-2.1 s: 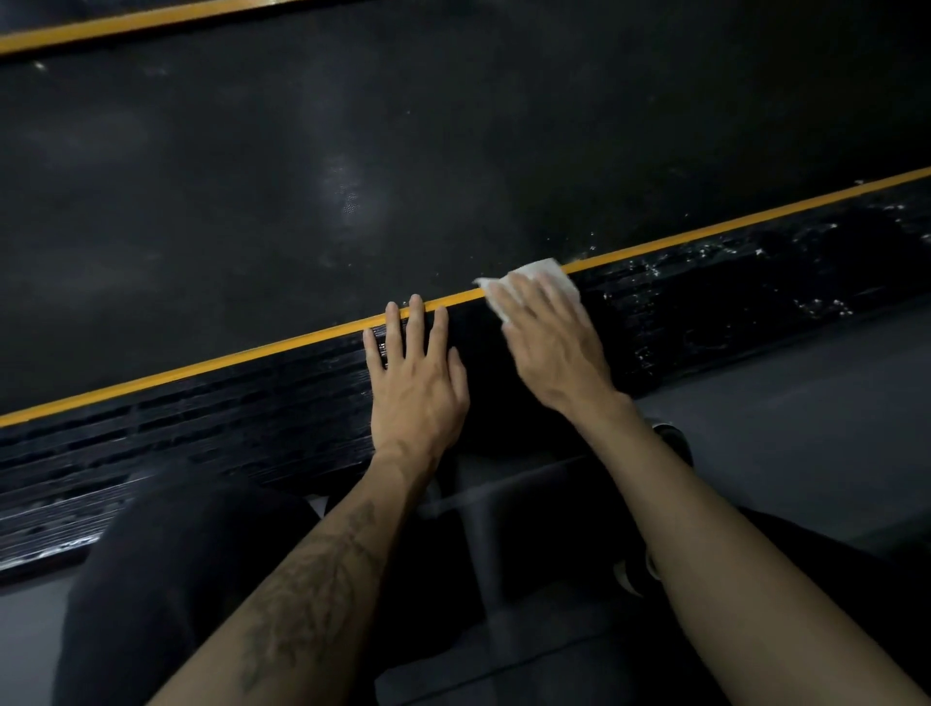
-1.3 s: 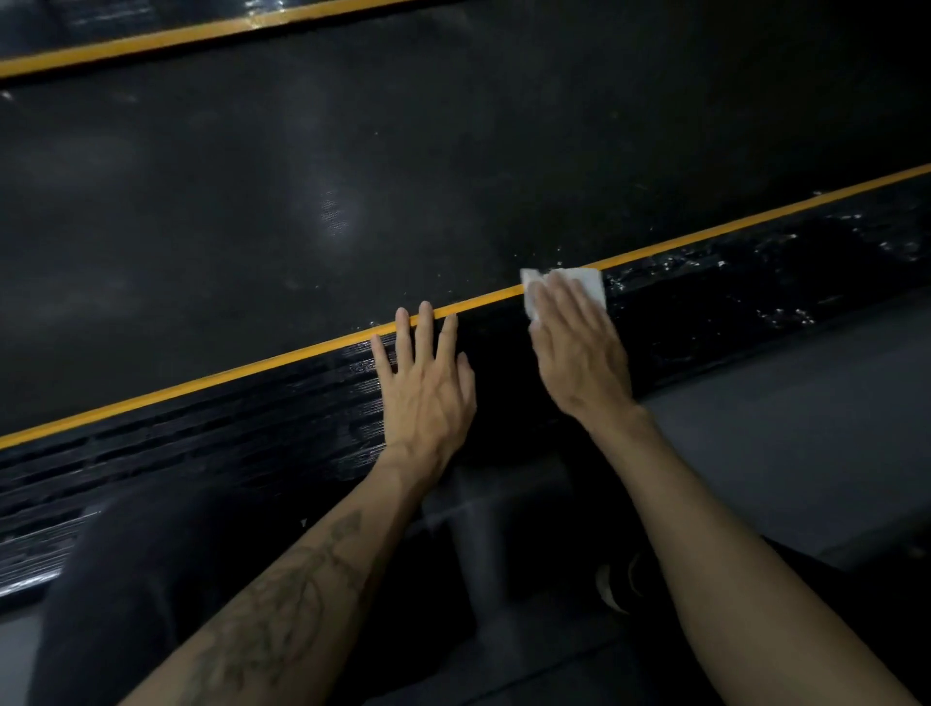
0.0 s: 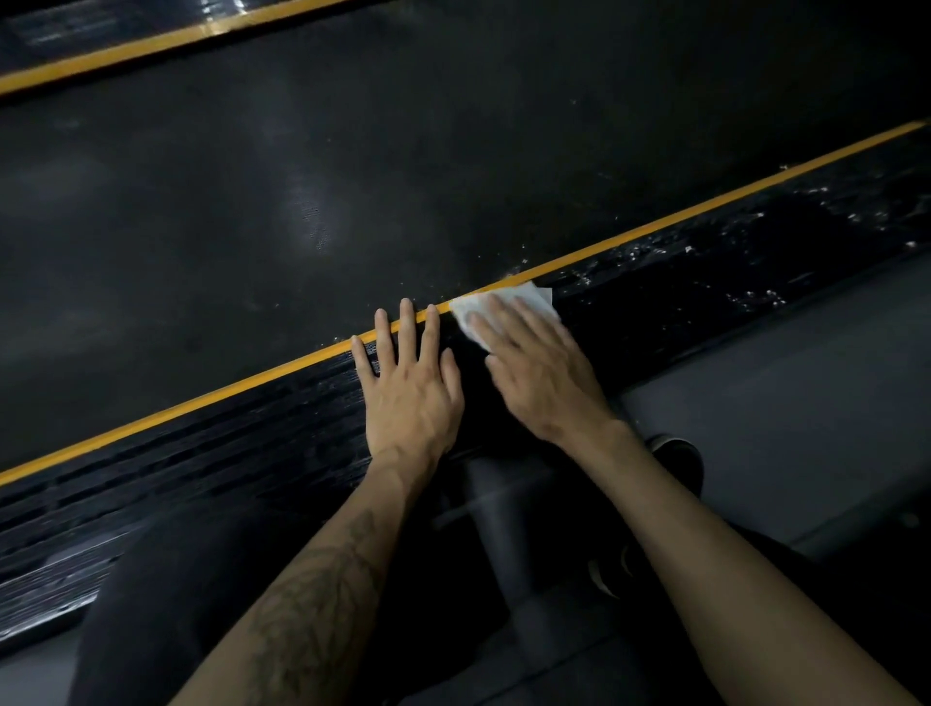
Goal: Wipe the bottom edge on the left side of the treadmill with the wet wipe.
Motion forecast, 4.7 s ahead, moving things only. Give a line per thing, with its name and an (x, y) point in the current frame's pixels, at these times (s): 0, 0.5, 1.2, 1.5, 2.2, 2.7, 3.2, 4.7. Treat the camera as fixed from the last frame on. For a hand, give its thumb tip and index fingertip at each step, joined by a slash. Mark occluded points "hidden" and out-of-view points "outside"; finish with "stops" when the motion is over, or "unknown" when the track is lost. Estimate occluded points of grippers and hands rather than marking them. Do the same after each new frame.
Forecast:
white wet wipe: (506, 310) (548, 303) (555, 308) (552, 312) (546, 324) (566, 327) (537, 351) (542, 373)
left hand: (445, 351)/(427, 306) (445, 350)/(427, 305) (445, 349)/(429, 305) (445, 348)/(429, 303) (450, 346)/(433, 303) (454, 347)/(442, 303) (464, 351)/(448, 306) (478, 354)/(470, 314)
right hand: (493, 356)/(482, 309) (520, 335)/(527, 290) (524, 339)/(537, 298) (530, 345)/(532, 305) (523, 364)/(523, 323) (523, 361)/(542, 318) (504, 400)/(511, 351) (517, 421)/(525, 371)

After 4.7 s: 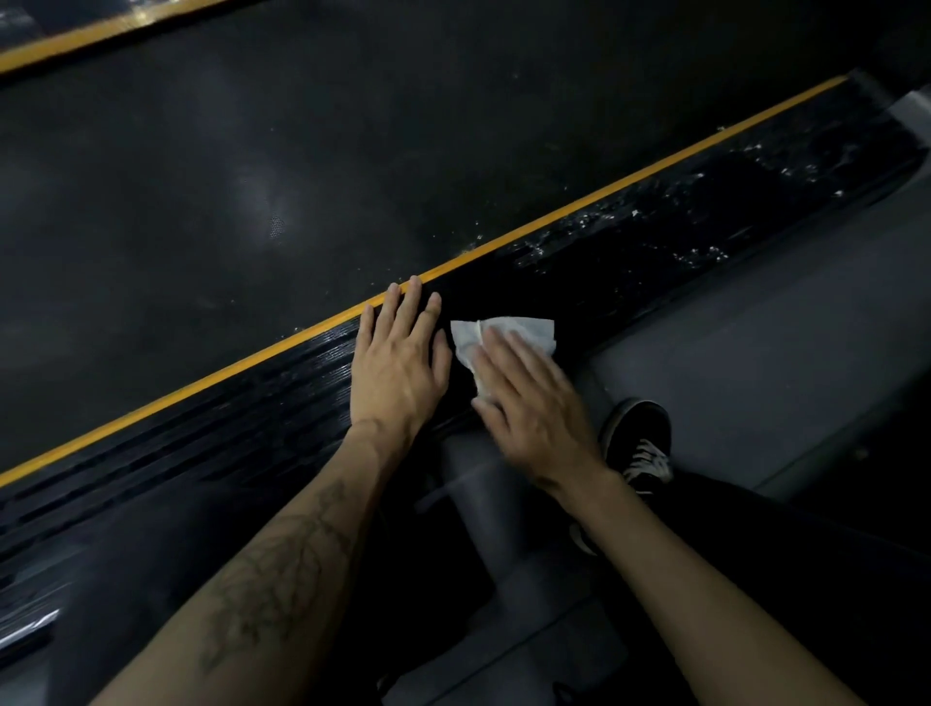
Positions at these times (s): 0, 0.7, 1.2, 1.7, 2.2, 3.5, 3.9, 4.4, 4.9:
white wet wipe: (502, 344) (517, 352) (593, 321) (578, 321) (562, 317) (578, 287) (562, 287) (542, 283) (580, 259)
left hand: (438, 331)/(428, 292) (458, 329)/(438, 284) (485, 321)/(442, 280) (489, 322)/(464, 277) (492, 318)/(467, 274) (490, 313)/(467, 271) stops
right hand: (481, 392)/(485, 343) (493, 401)/(492, 353) (564, 350)/(578, 308) (537, 364)/(550, 318) (545, 355)/(543, 312) (542, 307)/(543, 269) (529, 310)/(524, 273) (529, 306)/(514, 267) (551, 275)/(556, 233)

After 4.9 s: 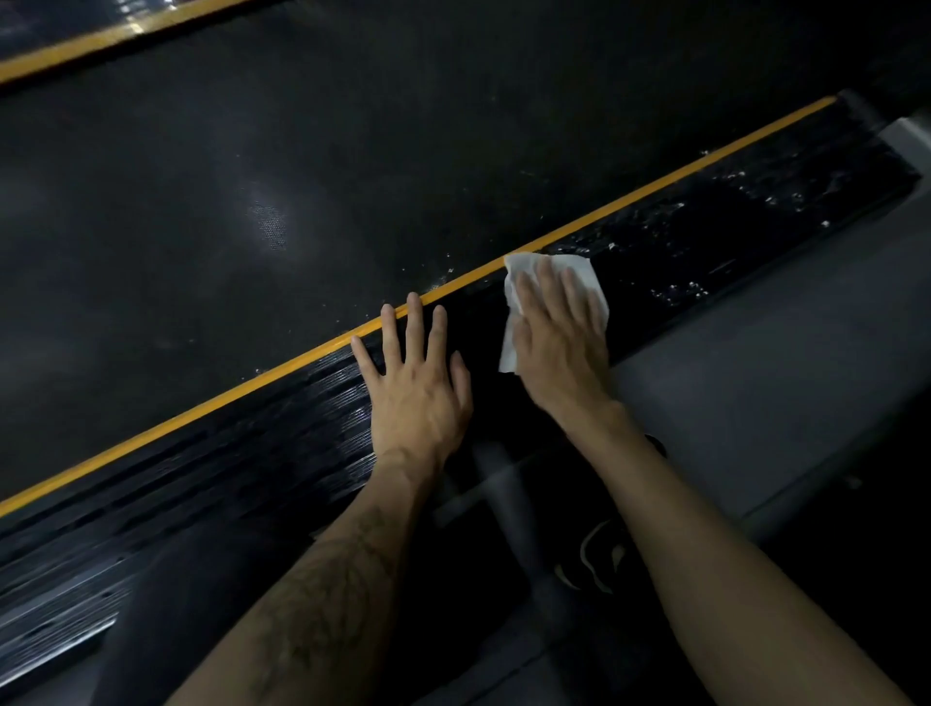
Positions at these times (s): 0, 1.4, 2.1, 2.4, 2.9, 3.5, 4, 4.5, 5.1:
white wet wipe: (553, 297) (521, 284) (539, 271) (533, 272) (545, 280) (562, 272) (557, 279) (525, 294) (570, 276)
left hand: (454, 353)/(433, 307) (452, 351)/(435, 304) (453, 349)/(434, 304) (454, 347)/(435, 302) (455, 347)/(435, 301) (460, 346)/(439, 299) (464, 349)/(453, 303) (477, 342)/(458, 297) (476, 342)/(460, 296)
right hand: (522, 315)/(528, 269) (484, 317)/(482, 269) (508, 290)/(506, 240) (512, 292)/(509, 252) (508, 308)/(517, 263) (540, 300)/(547, 253) (525, 312)/(531, 262) (498, 346)/(492, 297) (543, 309)/(554, 258)

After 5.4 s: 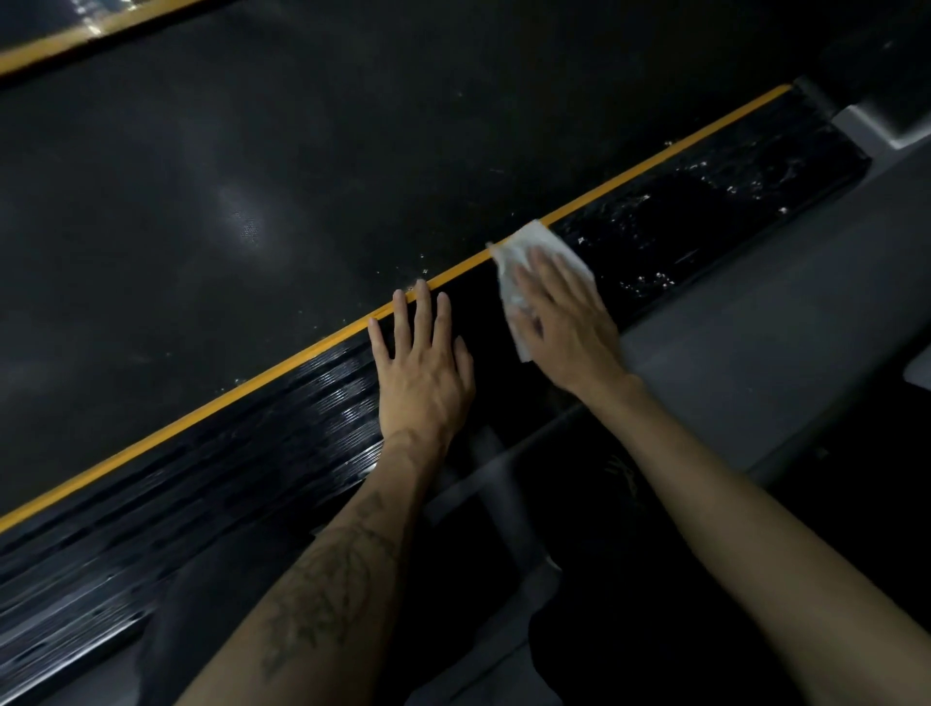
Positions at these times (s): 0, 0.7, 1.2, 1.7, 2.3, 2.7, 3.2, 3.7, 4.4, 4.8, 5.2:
white wet wipe: (541, 272) (548, 281) (535, 291) (533, 302) (558, 298) (537, 312) (572, 301) (579, 305) (590, 296) (598, 288) (600, 282)
left hand: (458, 338)/(436, 294) (461, 334)/(439, 291) (466, 333)/(446, 288) (466, 332)/(446, 288) (478, 334)/(457, 287) (477, 333)/(456, 289) (479, 331)/(455, 285) (480, 330)/(457, 285) (498, 320)/(458, 287) (518, 323)/(480, 279) (514, 317)/(482, 275)
right hand: (518, 306)/(523, 259) (525, 311)/(529, 263) (511, 336)/(510, 290) (520, 341)/(514, 294) (532, 336)/(535, 293) (521, 358)/(522, 311) (561, 335)/(562, 292) (555, 341)/(567, 301) (565, 336)/(574, 295) (563, 345)/(576, 299) (568, 342)/(581, 293)

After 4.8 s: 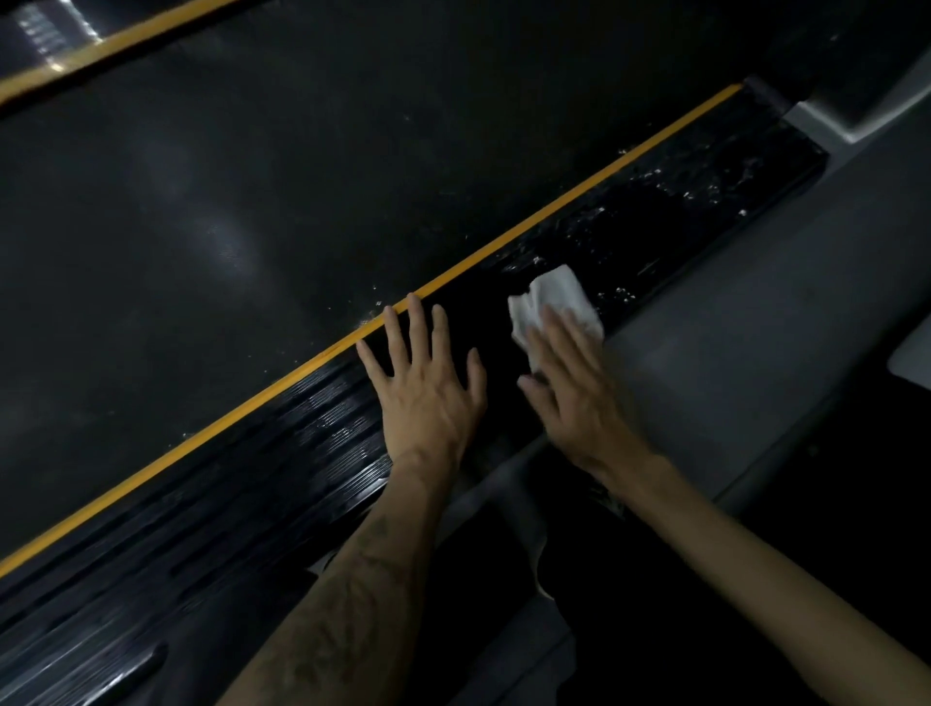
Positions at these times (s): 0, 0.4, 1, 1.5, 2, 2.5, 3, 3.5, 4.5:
white wet wipe: (554, 310) (557, 303) (573, 294) (552, 309) (577, 281) (561, 275) (536, 275) (569, 250) (532, 263)
right hand: (523, 372)/(534, 321) (528, 369)/(539, 315) (550, 343)/(565, 294) (526, 373)/(542, 316) (548, 331)/(563, 279) (513, 328)/(534, 274) (511, 331)/(505, 283) (550, 280)/(547, 240) (519, 286)/(506, 249)

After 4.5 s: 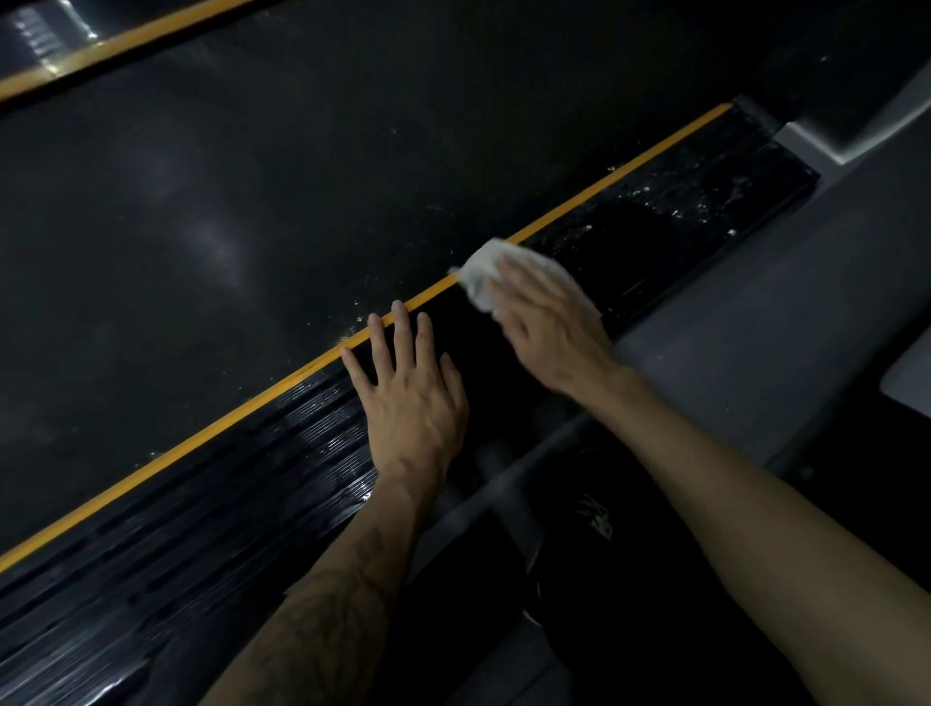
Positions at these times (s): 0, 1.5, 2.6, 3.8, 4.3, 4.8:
white wet wipe: (516, 280) (510, 269) (502, 279) (533, 268) (581, 248) (535, 293)
left hand: (444, 355)/(418, 314) (445, 355)/(424, 312) (473, 335)/(441, 297) (474, 332)/(448, 291) (477, 329)/(450, 290) (481, 328)/(451, 288)
right hand: (503, 304)/(491, 264) (487, 284)/(469, 250) (489, 327)/(470, 278) (537, 309)/(525, 269) (565, 282)/(567, 252) (527, 345)/(517, 305)

